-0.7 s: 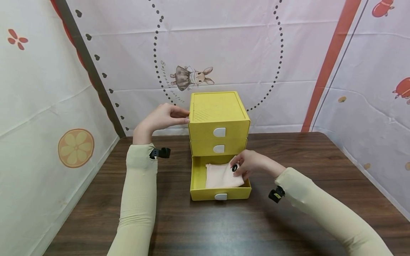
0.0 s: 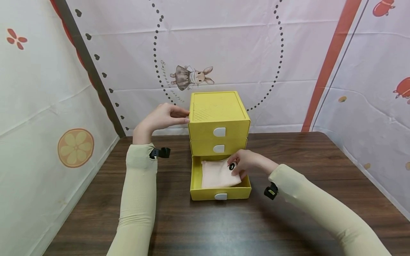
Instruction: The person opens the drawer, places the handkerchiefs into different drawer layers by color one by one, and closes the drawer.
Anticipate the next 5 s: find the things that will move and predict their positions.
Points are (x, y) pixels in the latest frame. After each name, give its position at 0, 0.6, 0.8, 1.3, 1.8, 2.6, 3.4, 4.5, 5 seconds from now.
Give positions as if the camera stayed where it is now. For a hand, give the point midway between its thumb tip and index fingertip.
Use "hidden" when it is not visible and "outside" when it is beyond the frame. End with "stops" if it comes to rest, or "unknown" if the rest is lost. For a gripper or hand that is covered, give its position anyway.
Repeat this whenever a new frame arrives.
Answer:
right hand: (228, 171) (226, 170) (226, 170) (226, 168) (227, 162) (228, 164) (229, 187) (225, 205) (223, 207)

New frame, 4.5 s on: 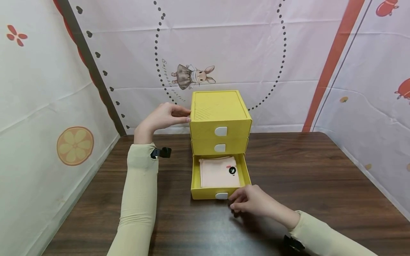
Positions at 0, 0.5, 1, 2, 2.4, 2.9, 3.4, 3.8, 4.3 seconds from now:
pale pink handkerchief: (218, 173) (218, 173) (218, 171) (218, 162) (217, 158) hidden hidden hidden hidden
yellow drawer with white tab: (221, 191) (221, 192) (221, 189) (219, 175) (219, 169) (219, 166) (219, 163) (218, 161) hidden
right hand: (227, 205) (225, 207) (224, 202) (222, 186) (221, 179) (220, 174) (219, 171) (220, 169) unknown

